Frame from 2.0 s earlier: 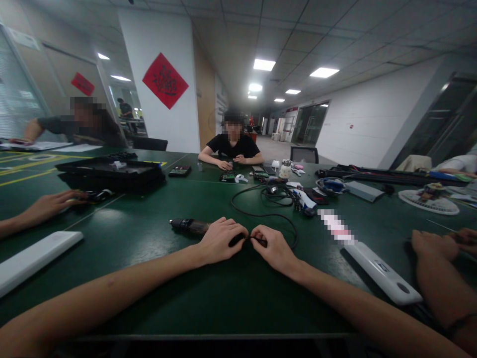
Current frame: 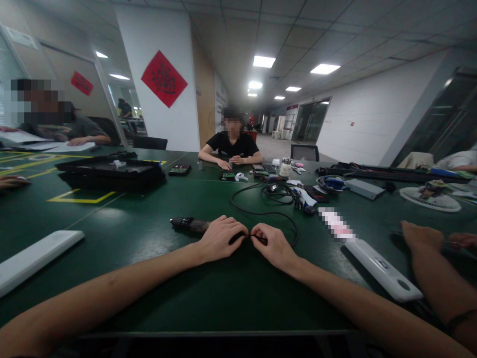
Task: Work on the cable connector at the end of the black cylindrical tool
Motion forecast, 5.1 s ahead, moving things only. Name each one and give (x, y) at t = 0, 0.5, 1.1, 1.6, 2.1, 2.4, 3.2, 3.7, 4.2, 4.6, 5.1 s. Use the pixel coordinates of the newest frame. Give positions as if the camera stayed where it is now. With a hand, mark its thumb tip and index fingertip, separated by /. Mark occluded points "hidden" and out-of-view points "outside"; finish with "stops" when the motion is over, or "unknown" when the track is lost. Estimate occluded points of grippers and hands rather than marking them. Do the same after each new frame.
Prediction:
black cylindrical electric screwdriver: (201, 228) (201, 228) (201, 228) (202, 228) (202, 227) (202, 227) (202, 227) (202, 226) (158, 212) (121, 201) (169, 211)
black cable with connector: (274, 213) (274, 212) (274, 212) (275, 212) (274, 212) (275, 212) (275, 213) (274, 213) (248, 213) (213, 206) (253, 207)
left hand: (245, 239)/(247, 235) (246, 238)/(246, 232) (246, 238)/(245, 232) (247, 239)/(246, 232) (245, 238)/(247, 234) (245, 238)/(247, 233) (246, 238)/(246, 233) (247, 236)/(247, 232) (201, 216)/(202, 215) (165, 205)/(167, 200) (210, 221)/(208, 220)
right hand: (254, 237)/(252, 236) (254, 238)/(252, 236) (254, 238)/(252, 236) (254, 238)/(252, 236) (254, 238)/(252, 236) (254, 237)/(253, 236) (254, 238)/(252, 236) (252, 236)/(250, 235) (255, 234)/(250, 221) (256, 233)/(250, 222) (250, 241)/(243, 229)

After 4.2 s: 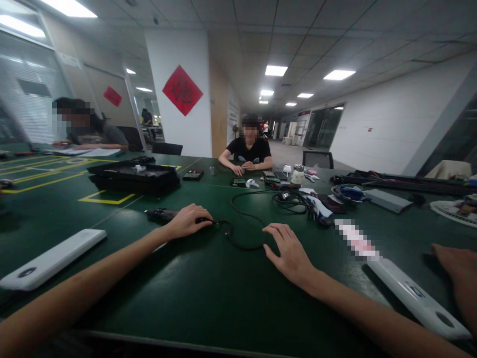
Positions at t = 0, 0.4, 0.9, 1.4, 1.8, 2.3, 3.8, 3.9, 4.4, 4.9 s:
black cylindrical electric screwdriver: (173, 217) (140, 205) (183, 216) (213, 226) (216, 228) stops
black cable with connector: (259, 222) (224, 212) (265, 216) (283, 218) (288, 222) stops
left hand: (212, 222)/(213, 222) (179, 209)/(180, 205) (221, 228)/(219, 227) (248, 250)/(252, 243) (254, 246)/(257, 240) (254, 245)/(258, 239) (254, 248)/(253, 242) stops
right hand: (267, 245)/(262, 231) (268, 244)/(262, 232) (262, 252)/(254, 239) (268, 249)/(262, 247) (266, 245)/(260, 240) (267, 245)/(264, 242) (263, 248)/(261, 246) stops

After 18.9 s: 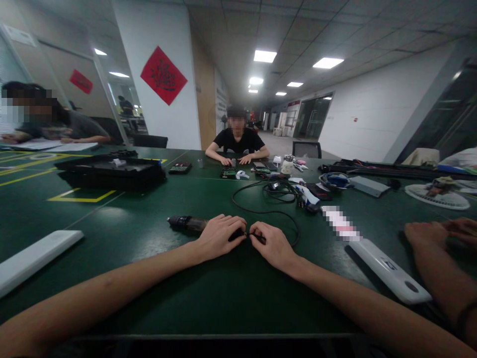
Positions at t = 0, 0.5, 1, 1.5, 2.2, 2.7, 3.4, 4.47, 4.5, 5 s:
left hand: (244, 237)/(244, 231) (243, 237)/(246, 234) (244, 237)/(243, 232) (244, 238)/(246, 233) (243, 237)/(248, 229) (243, 235)/(249, 227) (244, 236)/(252, 224) stops

